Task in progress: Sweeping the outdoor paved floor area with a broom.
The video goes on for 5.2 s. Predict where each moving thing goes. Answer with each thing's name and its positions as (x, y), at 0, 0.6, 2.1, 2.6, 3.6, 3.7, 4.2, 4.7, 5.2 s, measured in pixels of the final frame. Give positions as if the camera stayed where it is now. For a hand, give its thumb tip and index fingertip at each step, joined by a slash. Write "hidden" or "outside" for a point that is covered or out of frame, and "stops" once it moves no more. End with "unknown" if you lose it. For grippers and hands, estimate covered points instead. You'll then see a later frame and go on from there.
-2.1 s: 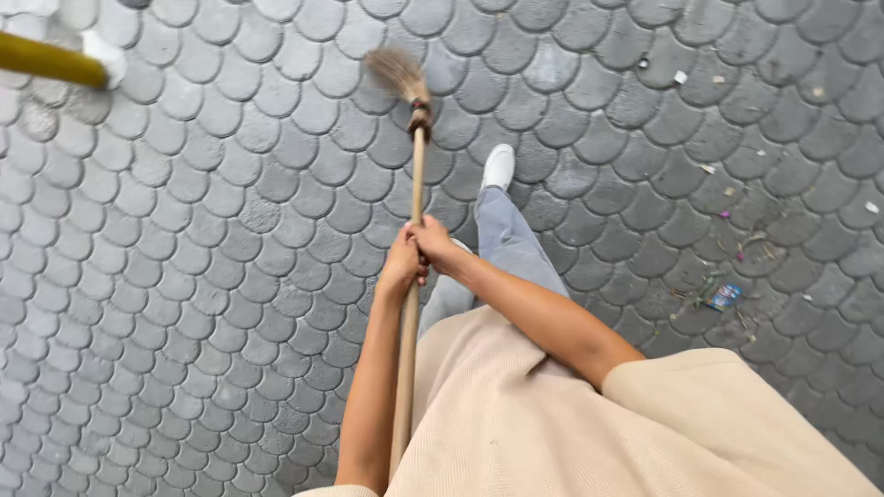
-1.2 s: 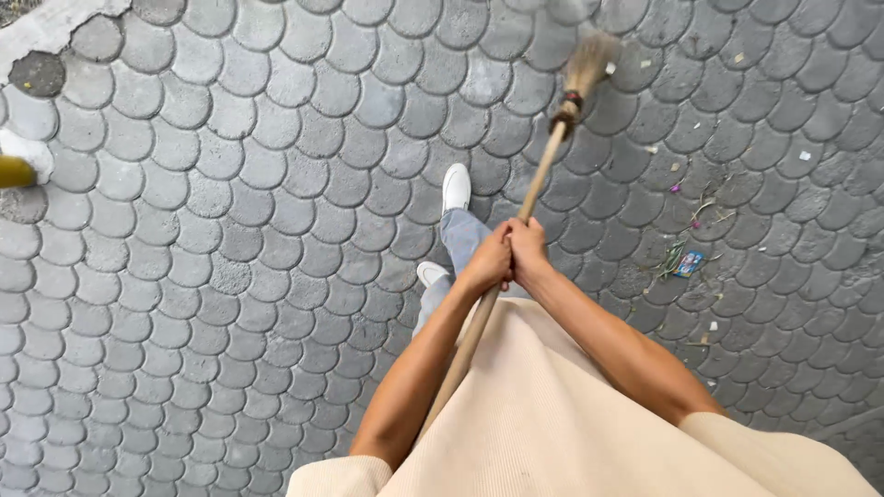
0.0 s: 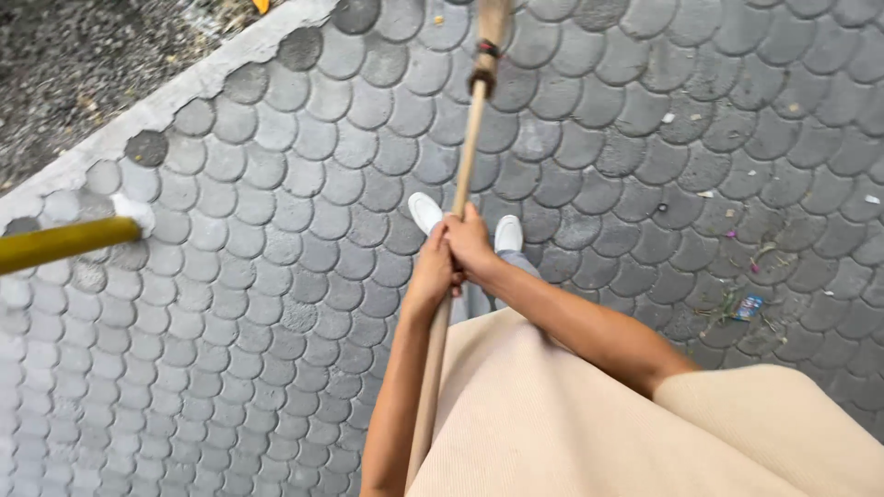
wooden-handled stick broom: (460, 200) (437, 166) outside outside outside outside outside outside outside
left hand: (443, 236)/(450, 216) (411, 178)/(417, 164) outside outside outside outside outside outside outside
right hand: (448, 222)/(450, 218) (428, 178)/(427, 184) outside outside outside outside outside outside outside

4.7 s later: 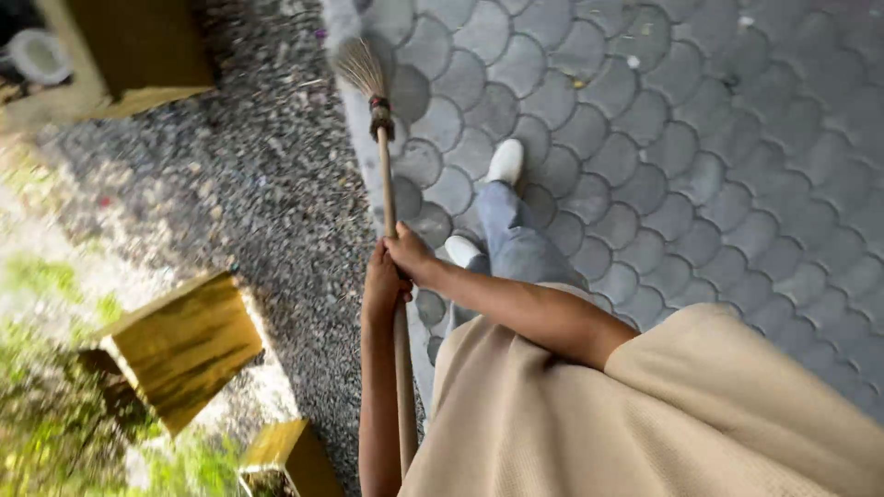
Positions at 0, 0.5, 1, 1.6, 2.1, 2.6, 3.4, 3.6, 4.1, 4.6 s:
wooden-handled stick broom: (389, 221) (500, 45) outside (484, 77) (421, 154) outside outside outside (358, 101) outside
left hand: (387, 251)/(388, 240) (494, 83)/(483, 62) outside/(551, 6) (460, 80)/(474, 74) (386, 146)/(379, 152) outside outside outside (310, 53)/(312, 63) outside
right hand: (391, 228)/(405, 206) (492, 60)/(509, 50) outside outside (408, 130)/(383, 135) outside outside outside (341, 78)/(343, 82) outside

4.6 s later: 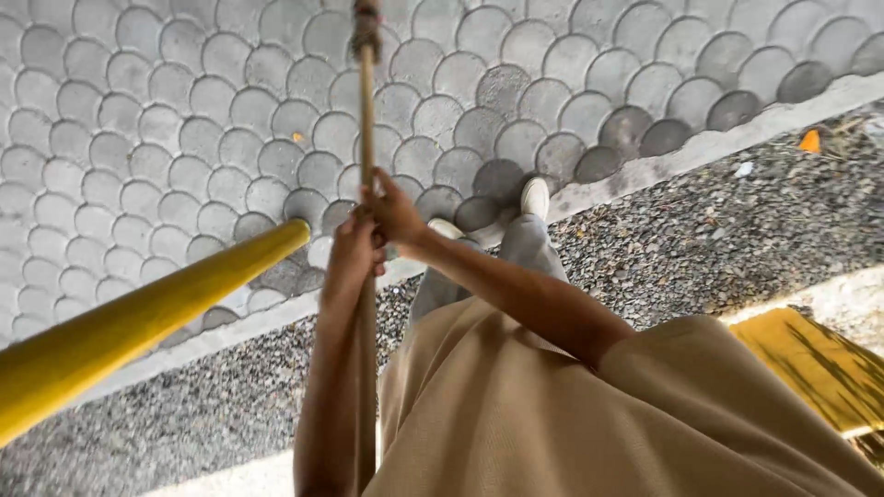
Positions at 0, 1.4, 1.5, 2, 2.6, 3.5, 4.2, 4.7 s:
wooden-handled stick broom: (367, 179) (508, 101) (450, 98) (517, 121) (351, 249) (311, 174) (461, 100) outside
left hand: (378, 213)/(384, 211) (503, 152)/(497, 149) (459, 164)/(458, 161) (496, 162)/(502, 179) (341, 284)/(349, 282) (332, 206)/(340, 217) (452, 133)/(459, 153) (492, 27)/(495, 54)
right hand: (352, 188)/(365, 167) (494, 103)/(495, 107) (454, 109)/(449, 105) (505, 132)/(505, 130) (331, 259)/(343, 256) (312, 180)/(311, 179) (453, 139)/(463, 133) (482, 3)/(477, 5)

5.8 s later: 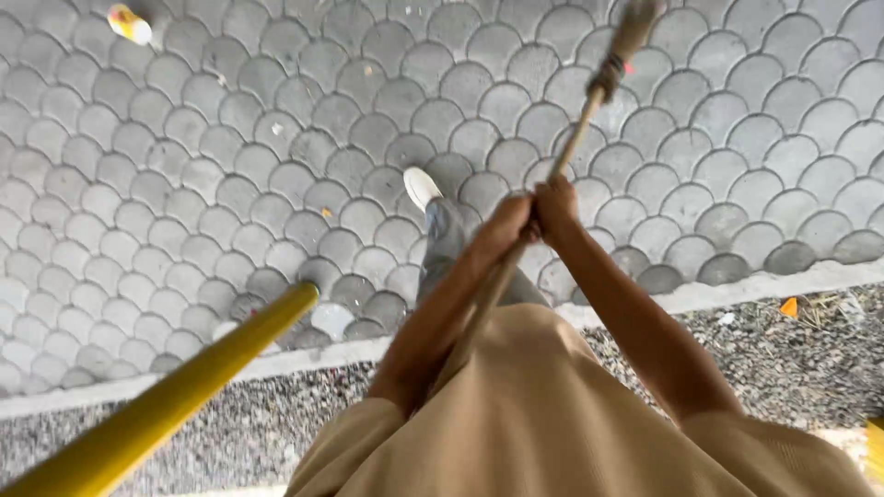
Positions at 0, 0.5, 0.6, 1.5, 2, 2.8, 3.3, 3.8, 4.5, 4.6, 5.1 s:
wooden-handled stick broom: (554, 179) (335, 218) (320, 203) (633, 187) (643, 248) (555, 133) (448, 160) (594, 82) (546, 40) (616, 16) (445, 34)
left hand: (527, 202)/(531, 214) (334, 253)/(349, 266) (311, 228)/(328, 251) (548, 149)/(536, 167) (649, 254)/(651, 292) (567, 113)/(563, 124) (454, 156)/(455, 163) (604, 83)/(603, 95) (561, 44)/(564, 55) (632, 35)/(633, 41) (443, 42)/(454, 56)
right hand: (530, 188)/(536, 187) (325, 244)/(335, 237) (305, 230)/(317, 224) (626, 199)/(634, 194) (633, 255)/(628, 254) (580, 194)/(576, 179) (478, 190)/(475, 180) (597, 142)/(601, 130) (565, 92)/(551, 92) (622, 71)/(612, 86) (489, 56)/(482, 47)

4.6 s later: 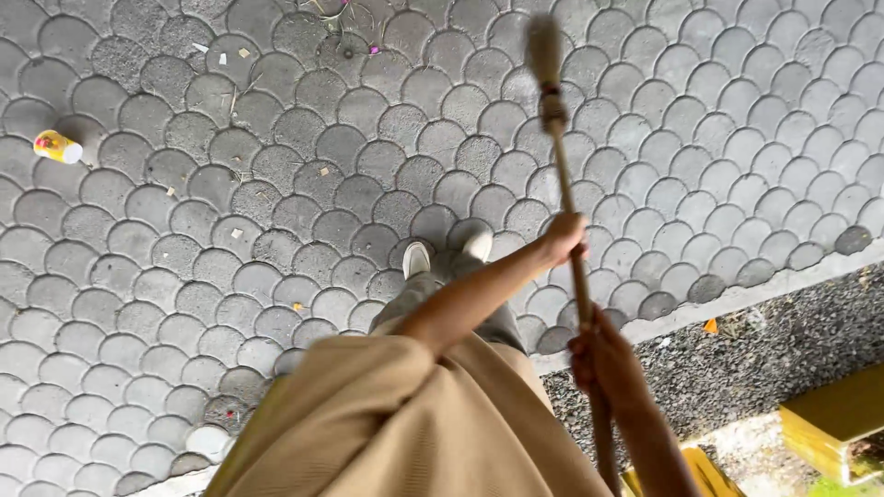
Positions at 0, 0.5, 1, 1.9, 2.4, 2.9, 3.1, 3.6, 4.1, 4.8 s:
wooden-handled stick broom: (572, 235) (425, 216) (644, 184) (618, 184) (498, 149) (611, 125) (492, 133) (636, 61) (452, 87) (453, 68)
left hand: (582, 224)/(584, 232) (417, 200)/(428, 210) (639, 184)/(642, 192) (619, 175)/(621, 184) (471, 128)/(479, 137) (603, 133)/(599, 143) (489, 140)/(491, 145) (628, 62)/(629, 66) (440, 91)/(443, 99) (465, 91)/(467, 94)
right hand: (589, 315)/(582, 320) (475, 266)/(466, 251) (675, 240)/(671, 227) (641, 256)/(641, 230) (576, 185)/(557, 158) (654, 126)/(642, 134) (555, 141)/(544, 134) (672, 96)/(668, 82) (527, 97)/(517, 80) (494, 64)/(490, 55)

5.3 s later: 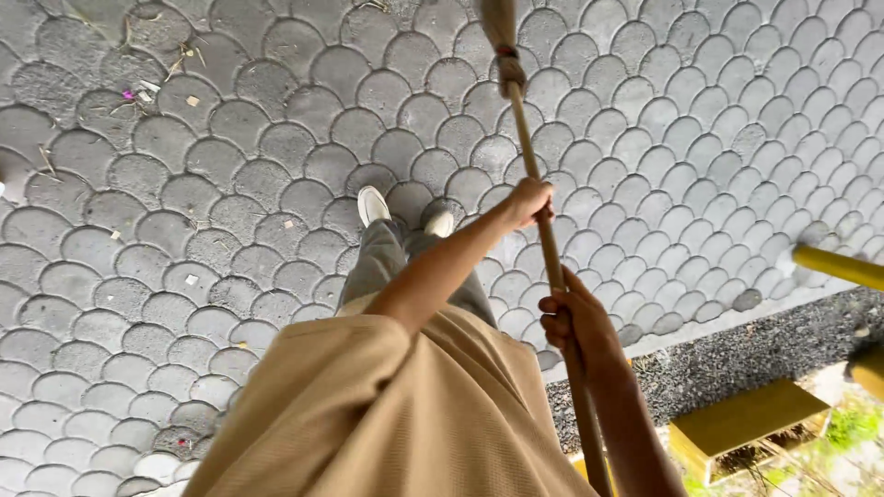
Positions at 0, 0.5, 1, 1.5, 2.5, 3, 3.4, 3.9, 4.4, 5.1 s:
wooden-handled stick broom: (541, 214) (449, 183) (585, 176) (569, 172) (608, 117) (457, 125) (581, 156) (412, 198) (577, 139) outside
left hand: (548, 192)/(549, 196) (443, 166)/(444, 172) (576, 170)/(574, 174) (556, 153)/(556, 163) (592, 102)/(593, 108) (430, 103)/(436, 109) (571, 146)/(567, 151) (395, 171)/(401, 180) (570, 126)/(569, 136) outside
right hand: (558, 290)/(560, 265) (500, 237)/(492, 217) (624, 221)/(618, 204) (615, 227)/(610, 205) (646, 181)/(645, 152) (525, 155)/(511, 132) (618, 218)/(610, 200) (462, 265)/(454, 245) (597, 206)/(597, 188) (663, 49)/(646, 37)

